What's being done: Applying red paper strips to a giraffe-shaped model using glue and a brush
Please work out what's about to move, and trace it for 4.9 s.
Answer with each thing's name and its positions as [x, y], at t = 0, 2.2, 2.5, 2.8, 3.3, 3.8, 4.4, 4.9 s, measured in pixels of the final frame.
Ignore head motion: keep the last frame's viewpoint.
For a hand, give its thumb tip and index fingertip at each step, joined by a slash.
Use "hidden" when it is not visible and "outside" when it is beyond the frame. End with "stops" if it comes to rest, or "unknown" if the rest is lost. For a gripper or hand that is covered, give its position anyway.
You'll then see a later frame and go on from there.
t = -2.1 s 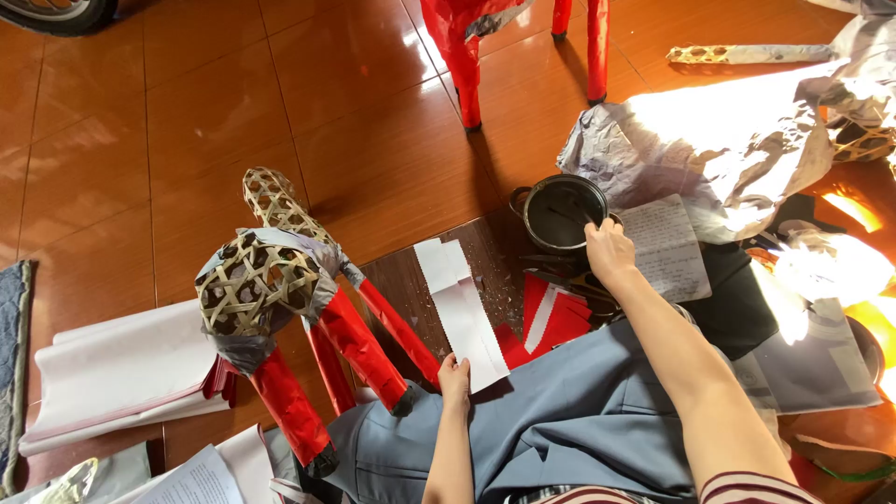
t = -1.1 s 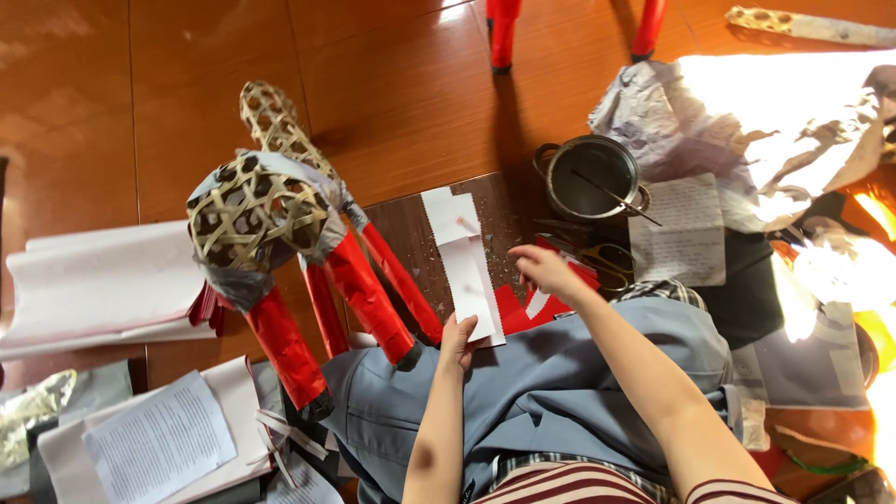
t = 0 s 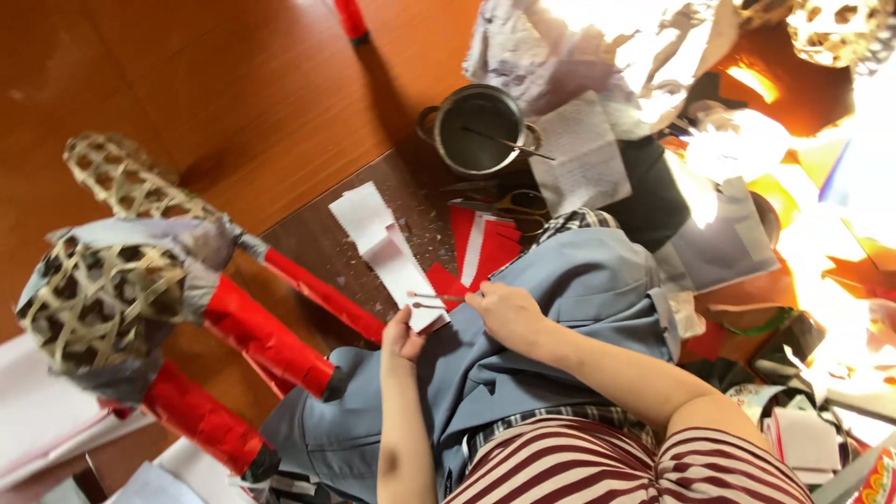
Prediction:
woven bamboo giraffe model with red legs: [140, 301] [140, 301] [140, 301] [140, 301] [140, 301] [140, 301] [148, 307] [143, 319]
thin glue brush: [441, 297] [513, 162] stops
red paper strip with white back: [396, 263] [329, 476] [302, 429] [214, 377] [157, 375] [165, 334] [174, 340] [88, 416]
left hand: [413, 300]/[420, 297] [292, 493]/[291, 501] [290, 444]/[263, 436] [192, 392]/[183, 390] [112, 431]/[87, 435] [137, 381]/[129, 375] [162, 348]/[180, 353] [102, 425]/[96, 407]
right hand: [485, 305]/[473, 303] [390, 452]/[398, 449] [304, 418]/[308, 426] [193, 328]/[213, 339] [147, 310]/[155, 318] [178, 288]/[165, 288] [186, 324]/[188, 333] [83, 400]/[95, 399]

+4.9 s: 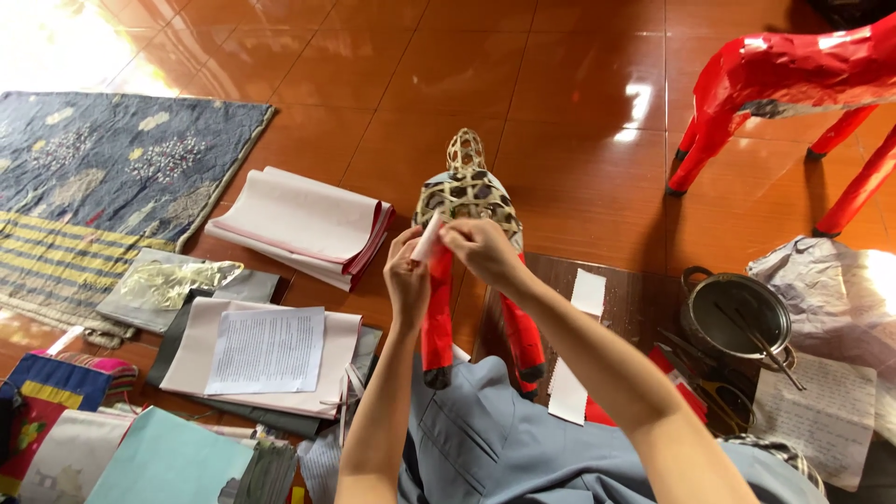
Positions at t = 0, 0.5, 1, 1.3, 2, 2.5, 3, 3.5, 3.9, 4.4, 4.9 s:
thin glue brush: [770, 350] [770, 350] [770, 350] [770, 350] [770, 350] [770, 350] [770, 350] [772, 341] [766, 329] [699, 340] [602, 330]
red paper strip with white back: [575, 350] [575, 350] [575, 350] [575, 350] [575, 350] [575, 350] [575, 350] [575, 350] [575, 350] [591, 338] [567, 335]
left hand: [426, 255]/[434, 245] [412, 237]/[413, 235] [421, 218]/[418, 220] [413, 245]/[424, 229] [408, 239]/[427, 225] [427, 334]/[418, 307] [455, 351]/[429, 308] [614, 417]/[616, 410] [584, 401]/[561, 373] [568, 387]/[550, 358] [563, 381]/[565, 376]
right hand: [446, 235]/[441, 241] [456, 266]/[451, 231] [453, 265]/[445, 238] [452, 264]/[445, 232] [455, 255]/[452, 226] [528, 318]/[545, 279] [553, 371]/[550, 325] [758, 349]/[756, 347] [765, 378]/[762, 354] [695, 367]/[681, 360] [625, 363]/[617, 348]

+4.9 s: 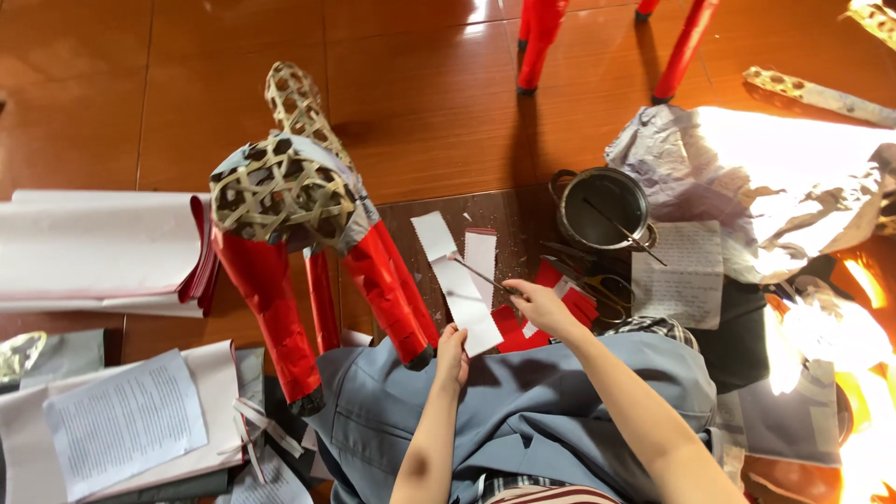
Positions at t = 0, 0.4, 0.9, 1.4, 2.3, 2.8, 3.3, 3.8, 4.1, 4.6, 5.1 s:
woven bamboo giraffe model with red legs: [294, 210] [294, 210] [294, 210] [294, 210] [294, 210] [294, 210] [294, 210] [294, 210] [294, 210] [298, 235] [346, 255]
thin glue brush: [483, 276] [455, 249] [509, 346] [501, 371] [430, 248] [437, 247] [551, 235] [631, 273] stops
red paper strip with white back: [456, 283] [458, 292] [452, 286] [456, 284] [454, 298] [455, 295] [458, 292] [462, 302] [495, 295] [512, 298] [445, 290]
left hand: [466, 326]/[467, 320] [470, 336]/[467, 330] [472, 326]/[476, 325] [458, 322]/[464, 321] [468, 331]/[473, 329] [474, 335]/[473, 325] [479, 337]/[477, 324] [481, 337]/[468, 310] [491, 329]/[480, 300] [419, 345]/[387, 310] [398, 341]/[434, 321]
right hand: [512, 298]/[503, 284] [485, 274]/[470, 261] [555, 361]/[541, 358] [548, 399]/[542, 397] [459, 271]/[447, 261] [467, 270]/[457, 257] [547, 258]/[541, 257] [612, 281]/[592, 278] [506, 328]/[502, 312] [505, 309]/[506, 299] [439, 307]/[434, 287]

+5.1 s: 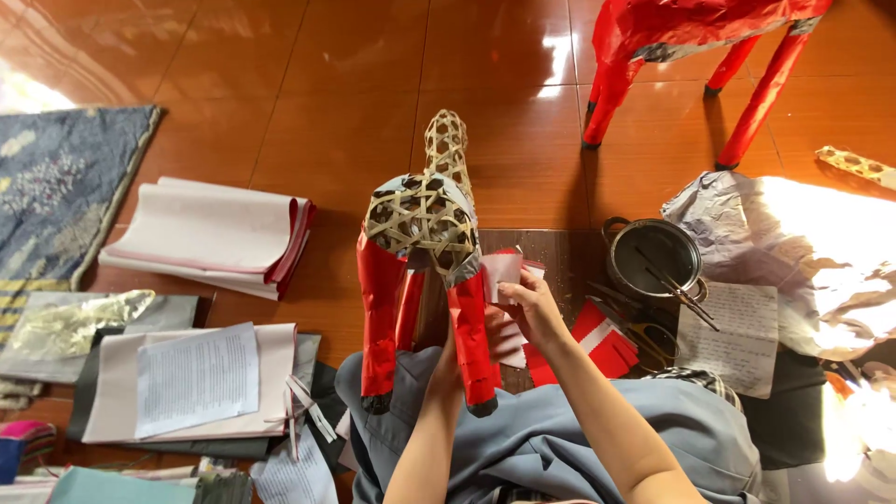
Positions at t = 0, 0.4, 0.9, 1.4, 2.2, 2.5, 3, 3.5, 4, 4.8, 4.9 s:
woven bamboo giraffe model with red legs: [423, 238] [427, 239] [427, 239] [433, 236] [432, 223] [430, 221] [425, 219] [422, 219] [419, 221] [424, 219] [429, 214]
red paper strip with white back: [503, 280] [496, 278] [444, 281] [434, 278] [431, 272] [466, 248] [465, 246] [457, 248] [457, 247] [454, 246] [461, 242]
left hand: [455, 315]/[488, 306] [459, 296]/[454, 293] [447, 285]/[475, 310] [423, 284]/[440, 276] [443, 274]/[447, 264] [492, 275]/[480, 252] [487, 277]/[475, 230] [486, 278]/[473, 233] [488, 279]/[474, 231] [509, 336]/[464, 293] [504, 335]/[456, 286]
right hand: [496, 289]/[494, 273] [523, 285]/[521, 274] [465, 286]/[467, 291] [453, 311]/[439, 286] [460, 241]/[432, 238] [503, 271]/[486, 250] [478, 231]/[479, 237] [471, 220]/[477, 218] [467, 208]/[465, 218] [434, 240]/[480, 182] [441, 231]/[494, 179]

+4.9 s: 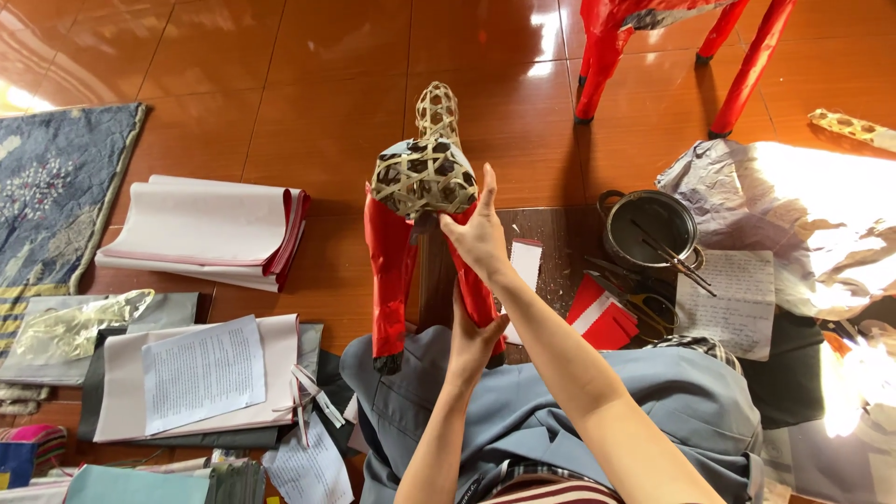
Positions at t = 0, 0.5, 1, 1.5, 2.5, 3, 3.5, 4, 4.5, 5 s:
woven bamboo giraffe model with red legs: [426, 199] [421, 198] [412, 181] stops
thin glue brush: [679, 263] [679, 263] [679, 263] [679, 263] [630, 258] [566, 254] [529, 278] [568, 338] [552, 269] [547, 261]
red paper strip with white back: [524, 277] [524, 277] [524, 277] [524, 277] [526, 271] [520, 293] [516, 295] [524, 290] [527, 297] [519, 296]
left hand: [506, 314]/[457, 269] [378, 322]/[362, 294] [408, 304]/[380, 266] [550, 361]/[556, 350] [518, 313]/[512, 301] [520, 324]/[517, 323] [515, 328]/[516, 328] [524, 329]/[531, 329] [524, 334]/[531, 335] [518, 332]/[524, 334]
right hand: [439, 214]/[488, 158] [483, 322]/[499, 273] [485, 311]/[488, 264] [542, 335]/[540, 337] [620, 290]/[622, 278] [591, 288]/[583, 282] [555, 315]/[542, 293] [602, 391]/[590, 379] [567, 324]/[560, 302] [547, 309]/[541, 287]

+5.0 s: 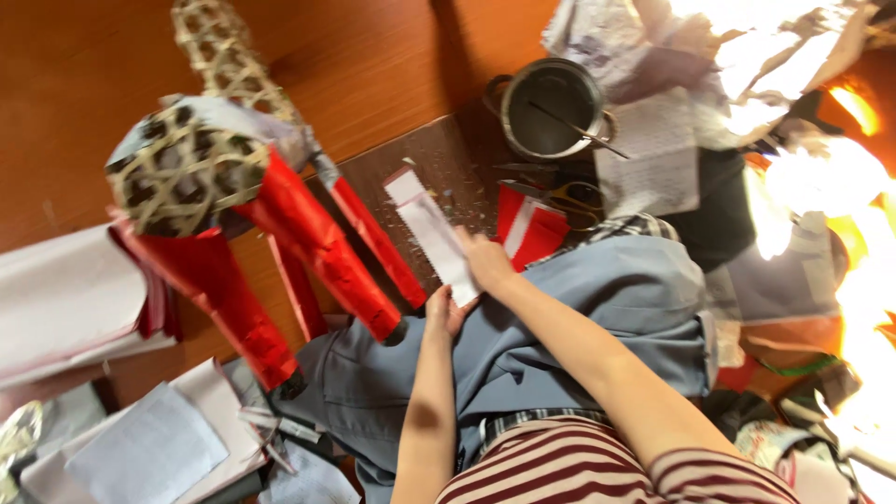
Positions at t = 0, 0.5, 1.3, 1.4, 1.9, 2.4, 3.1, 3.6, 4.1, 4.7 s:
thin glue brush: [445, 221] [522, 181] [704, 147] stops
red paper strip with white back: [438, 248] [441, 248] [464, 279] [465, 287] [467, 293] [480, 296] [530, 298] [538, 321] [372, 298] [384, 324]
handwritten sheet of paper: [647, 154] [647, 154] [648, 161] [643, 161] [715, 132] [768, 146] [871, 138] stops
left hand: [454, 279]/[462, 275] [447, 285]/[454, 279] [426, 301]/[437, 280] [429, 305]/[442, 288] [434, 307]/[445, 289] [444, 307]/[454, 289] [475, 296]/[491, 289] [481, 322]/[475, 326] [280, 358]/[266, 355] [301, 380]/[279, 360]
right hand: [473, 247]/[458, 227] [492, 203]/[493, 185] [692, 180]/[699, 177] [681, 184]/[687, 186] [745, 163]/[753, 170] [783, 207]/[781, 201] [540, 310]/[541, 307] [526, 323]/[516, 283] [464, 240]/[454, 233] [469, 278]/[436, 251]

